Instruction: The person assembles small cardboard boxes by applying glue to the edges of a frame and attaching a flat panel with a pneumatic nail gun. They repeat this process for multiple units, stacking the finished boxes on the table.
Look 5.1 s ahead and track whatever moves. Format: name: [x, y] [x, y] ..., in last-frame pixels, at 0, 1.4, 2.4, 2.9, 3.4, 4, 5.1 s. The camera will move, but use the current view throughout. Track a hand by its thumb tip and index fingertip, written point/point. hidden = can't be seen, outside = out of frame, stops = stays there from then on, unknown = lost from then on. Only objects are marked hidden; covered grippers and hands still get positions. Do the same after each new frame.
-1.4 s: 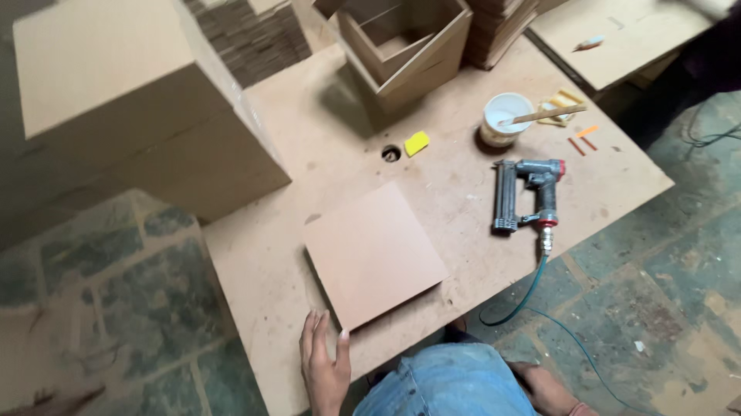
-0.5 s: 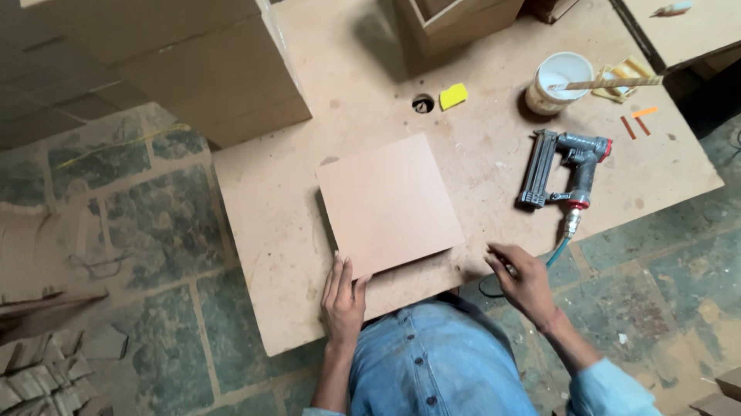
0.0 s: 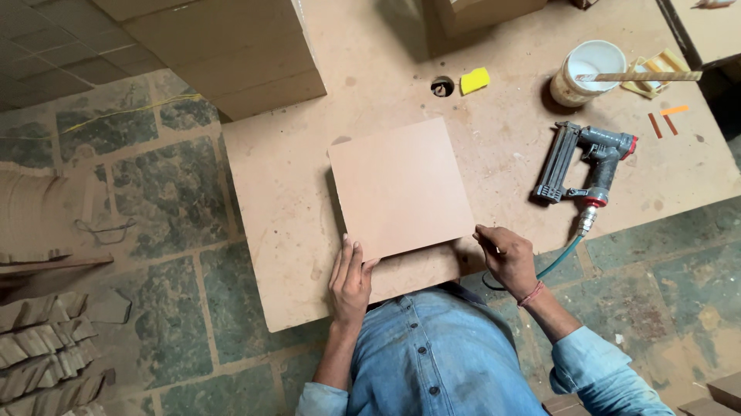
closed square cardboard box: [401, 191] [403, 192] [396, 190] [400, 188] [399, 189] [403, 186] [420, 186]
grey and red pneumatic nail gun: [585, 163] [582, 194] [496, 267] [470, 270] [445, 274] [396, 284] [514, 278]
left hand: [375, 259]/[357, 244] [380, 259]/[362, 246] [367, 259]/[356, 244] [366, 260]/[360, 243] [362, 258]/[360, 243] [358, 256]/[364, 241] [375, 238]/[361, 219]
right hand: [478, 238]/[478, 228] [579, 190]/[579, 189] [493, 277]/[511, 287] [474, 284]/[487, 287] [446, 291]/[462, 292] [403, 304]/[416, 295] [511, 290]/[525, 304]

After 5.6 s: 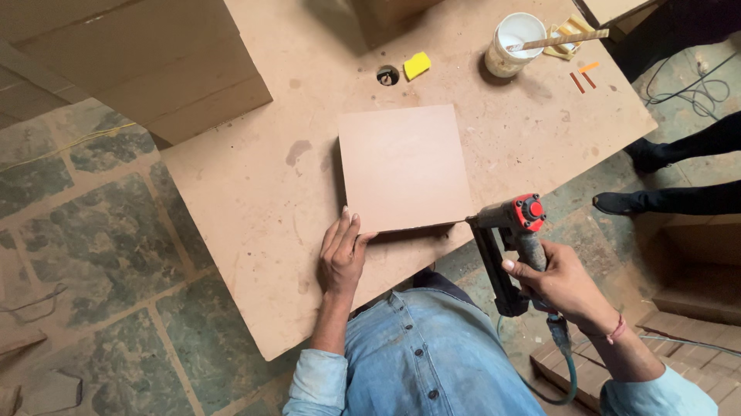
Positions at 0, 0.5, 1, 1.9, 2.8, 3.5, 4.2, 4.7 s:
grey and red pneumatic nail gun: [513, 247] [509, 248] [466, 252] [412, 258] [516, 207] [512, 228] [476, 237] [428, 252]
left hand: [372, 233]/[356, 216] [373, 234]/[357, 218] [364, 235]/[363, 218] [364, 236]/[366, 219] [365, 210]/[354, 177] [376, 235]/[363, 216] [371, 237]/[368, 217] [369, 238]/[372, 218]
right hand: [505, 264]/[519, 271] [499, 264]/[517, 273] [459, 273]/[472, 273] [406, 279]/[414, 265] [503, 217]/[510, 220] [503, 241]/[518, 250] [471, 256]/[486, 257] [424, 274]/[430, 265]

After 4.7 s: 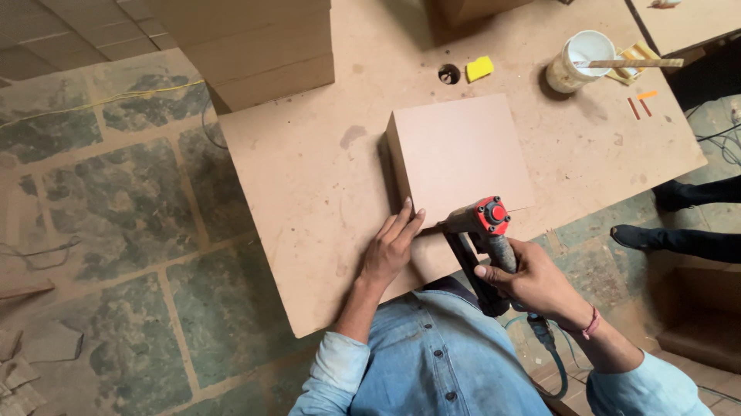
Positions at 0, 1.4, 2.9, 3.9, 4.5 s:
closed square cardboard box: [459, 162] [471, 150] [450, 152] stops
grey and red pneumatic nail gun: [480, 248] [580, 223] [582, 213] [545, 221] [496, 232]
left hand: [414, 229]/[421, 210] [419, 178]/[410, 140] [468, 203]/[469, 196] [460, 213]/[449, 190] [419, 224]/[427, 204]
right hand: [476, 268]/[480, 262] [543, 234]/[549, 239] [554, 235]/[565, 242] [524, 245]/[530, 241] [486, 255]/[491, 249]

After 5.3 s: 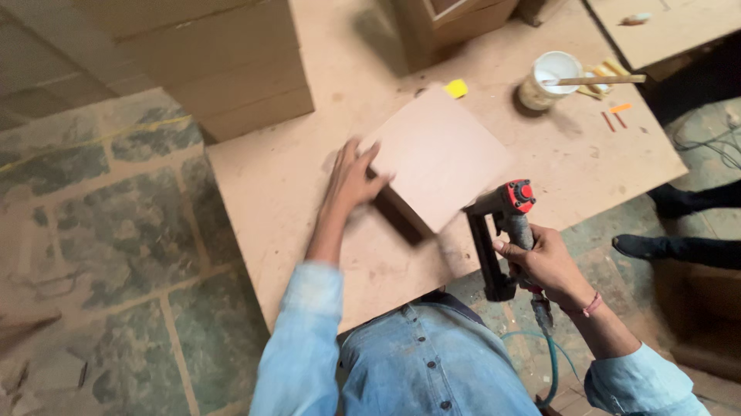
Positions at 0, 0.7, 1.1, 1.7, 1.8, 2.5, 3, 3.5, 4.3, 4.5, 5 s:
closed square cardboard box: [435, 161] [416, 173] [419, 172] [432, 182] [439, 183] [460, 202] [376, 105] outside outside outside outside
grey and red pneumatic nail gun: [505, 235] [527, 236] [551, 216] [545, 152] [547, 139] stops
left hand: [390, 177]/[377, 144] [391, 240]/[384, 223] [395, 241]/[387, 224] [391, 201]/[369, 187] [398, 207]/[376, 195] [337, 231]/[350, 190] [304, 198]/[261, 134] outside outside outside [174, 170]/[156, 160]
right hand: [495, 242]/[505, 247] [515, 251]/[527, 255] [547, 222]/[553, 233] [539, 149]/[540, 136] [489, 149]/[486, 138] [538, 146]/[484, 151] [478, 45]/[426, 47] outside outside outside [420, 25]/outside

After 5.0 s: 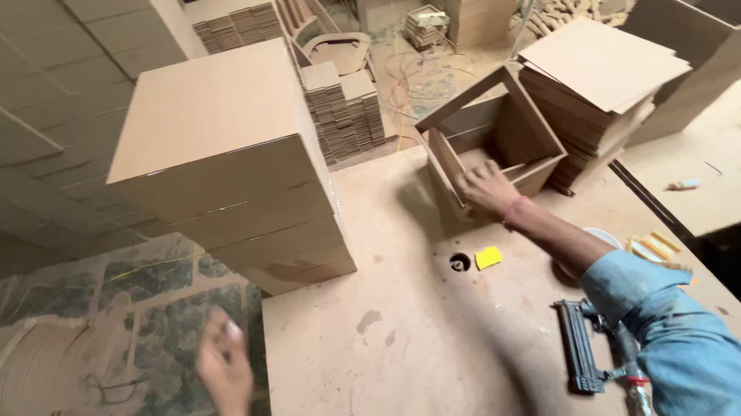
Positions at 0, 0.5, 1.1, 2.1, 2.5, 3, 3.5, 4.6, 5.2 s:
open square cardboard frame: [491, 139] [455, 201] [410, 375] [420, 378] [418, 372] [424, 376] [425, 373] [427, 390] [431, 374]
wooden glue stick: [629, 254] [629, 254] [629, 254] [614, 259] [633, 283] [512, 347] [497, 346] outside outside
left hand: [233, 334]/[222, 321] [399, 385]/[385, 356] outside/[353, 384] outside/[354, 379] [362, 395]/[356, 356] [361, 383]/[359, 345] [360, 383]/[360, 345] outside/[350, 390] outside/[396, 399]
right hand: [468, 209]/[456, 172] [484, 278]/[474, 262] [551, 320]/[535, 297] [646, 270]/[642, 270] [661, 302]/[655, 310] [546, 370]/[533, 352] [543, 374]/[517, 357] outside outside

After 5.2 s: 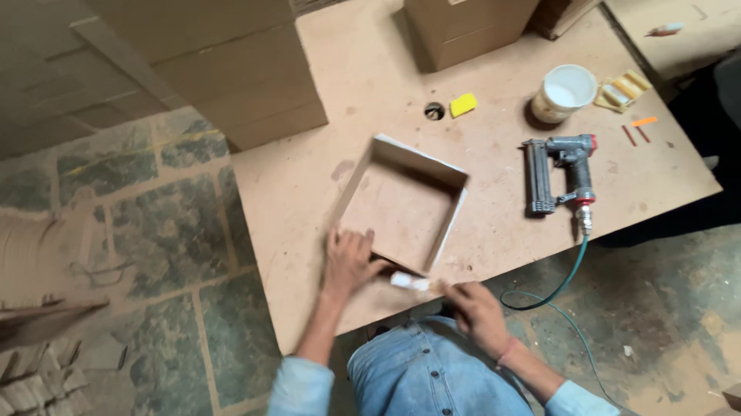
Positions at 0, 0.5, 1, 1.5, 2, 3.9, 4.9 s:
open square cardboard frame: [402, 206] [412, 217] [416, 213] [410, 201] [415, 196] [415, 196] [422, 213]
wooden glue stick: [423, 285] [438, 291] [400, 299] [488, 235] [405, 282] [629, 78] [629, 78]
flat square cardboard panel: hidden hidden hidden hidden hidden outside [419, 200]
left hand: [387, 266]/[370, 231] [360, 246]/[361, 234] [365, 253]/[372, 206] [411, 255]/[407, 239] [331, 252]/[326, 239] unknown
right hand: [454, 310]/[441, 284] [478, 310]/[464, 289] [436, 318]/[425, 294] [492, 272]/[492, 251] [441, 310]/[432, 284] outside [482, 217]/[485, 195]

